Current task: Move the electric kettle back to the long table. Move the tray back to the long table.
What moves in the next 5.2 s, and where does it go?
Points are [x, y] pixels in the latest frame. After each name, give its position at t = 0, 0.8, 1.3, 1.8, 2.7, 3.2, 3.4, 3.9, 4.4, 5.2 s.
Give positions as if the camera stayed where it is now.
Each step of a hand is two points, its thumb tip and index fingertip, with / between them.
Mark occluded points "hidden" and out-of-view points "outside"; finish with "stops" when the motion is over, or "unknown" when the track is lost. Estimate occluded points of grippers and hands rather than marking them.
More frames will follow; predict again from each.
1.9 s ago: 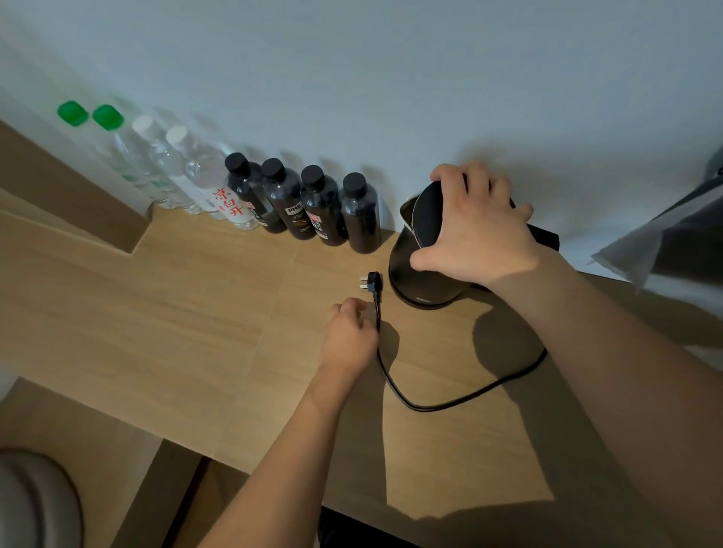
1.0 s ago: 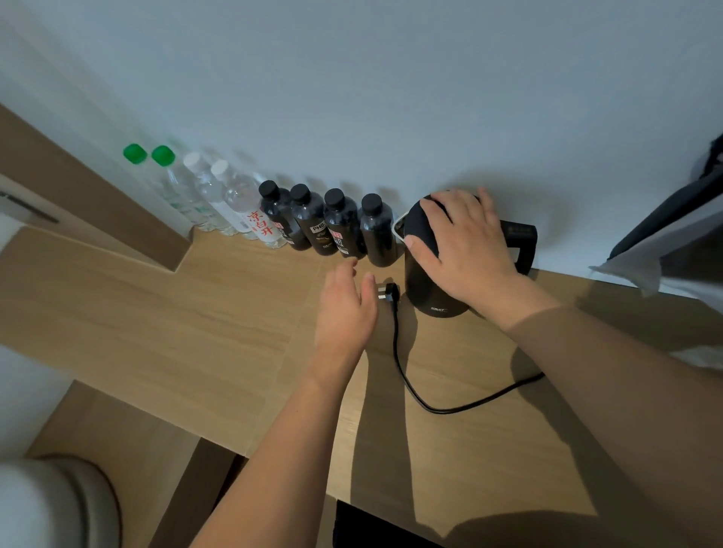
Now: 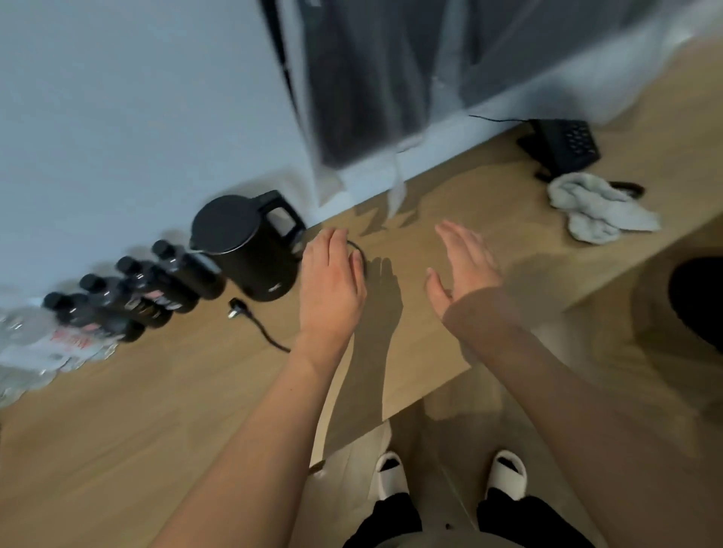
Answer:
left hand: [351, 254]/[341, 235] outside outside outside outside outside outside outside outside outside
right hand: [432, 269]/[438, 229] outside outside outside outside outside outside outside outside outside

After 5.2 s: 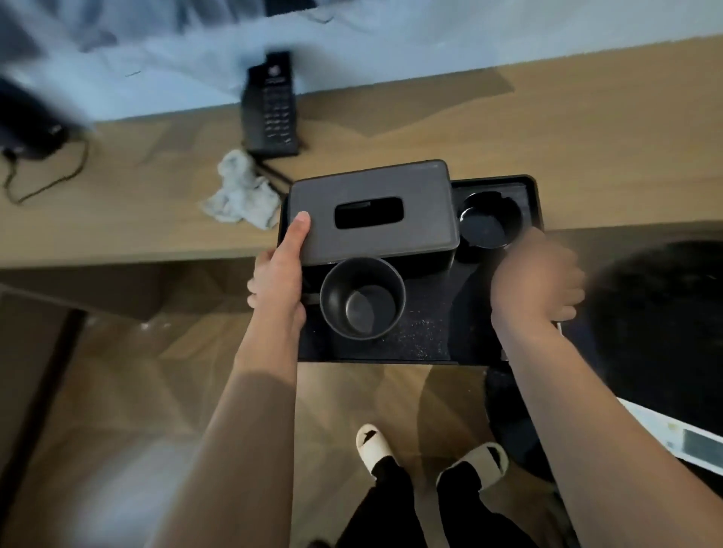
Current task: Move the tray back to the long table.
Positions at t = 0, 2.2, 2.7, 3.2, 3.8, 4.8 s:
black tray with tissue box, mug and ashtray: [407, 271] outside outside outside outside outside
left hand: [295, 218]/[291, 239] outside outside outside outside outside
right hand: [540, 236]/[550, 248] outside outside outside outside outside

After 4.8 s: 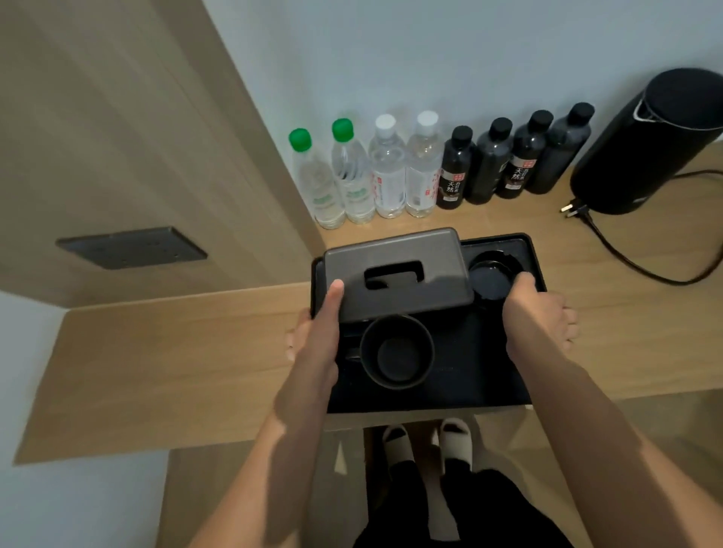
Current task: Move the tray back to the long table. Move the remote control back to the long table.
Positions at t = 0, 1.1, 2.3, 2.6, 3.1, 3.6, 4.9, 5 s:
black tray with tissue box, mug and ashtray: [427, 323] [423, 279] [415, 272] stops
left hand: [332, 282]/[332, 300] [358, 251]/[323, 290] [391, 248]/[362, 226] [454, 246]/[435, 214] outside outside outside outside
right hand: [528, 280]/[552, 303] [491, 255]/[515, 268] [486, 262]/[508, 229] [551, 282]/[583, 242] outside outside outside outside

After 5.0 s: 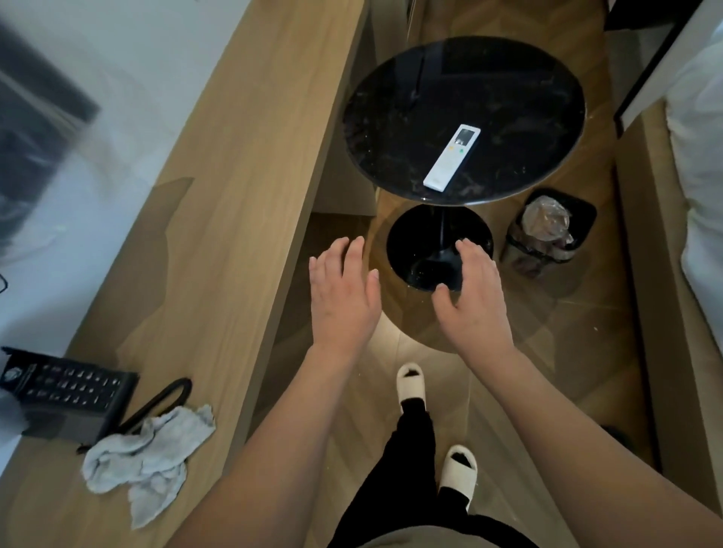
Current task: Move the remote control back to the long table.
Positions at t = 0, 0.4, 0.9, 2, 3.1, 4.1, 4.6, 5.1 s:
white remote control: [452, 157] [452, 157] [452, 155] [376, 212] outside outside outside outside
left hand: [372, 269]/[358, 241] [395, 134]/[378, 114] [455, 152]/[429, 138] [389, 209]/[366, 213] outside outside outside outside
right hand: [442, 283]/[460, 241] [473, 163]/[492, 131] [487, 152]/[478, 118] [401, 169]/[383, 139] outside outside outside outside

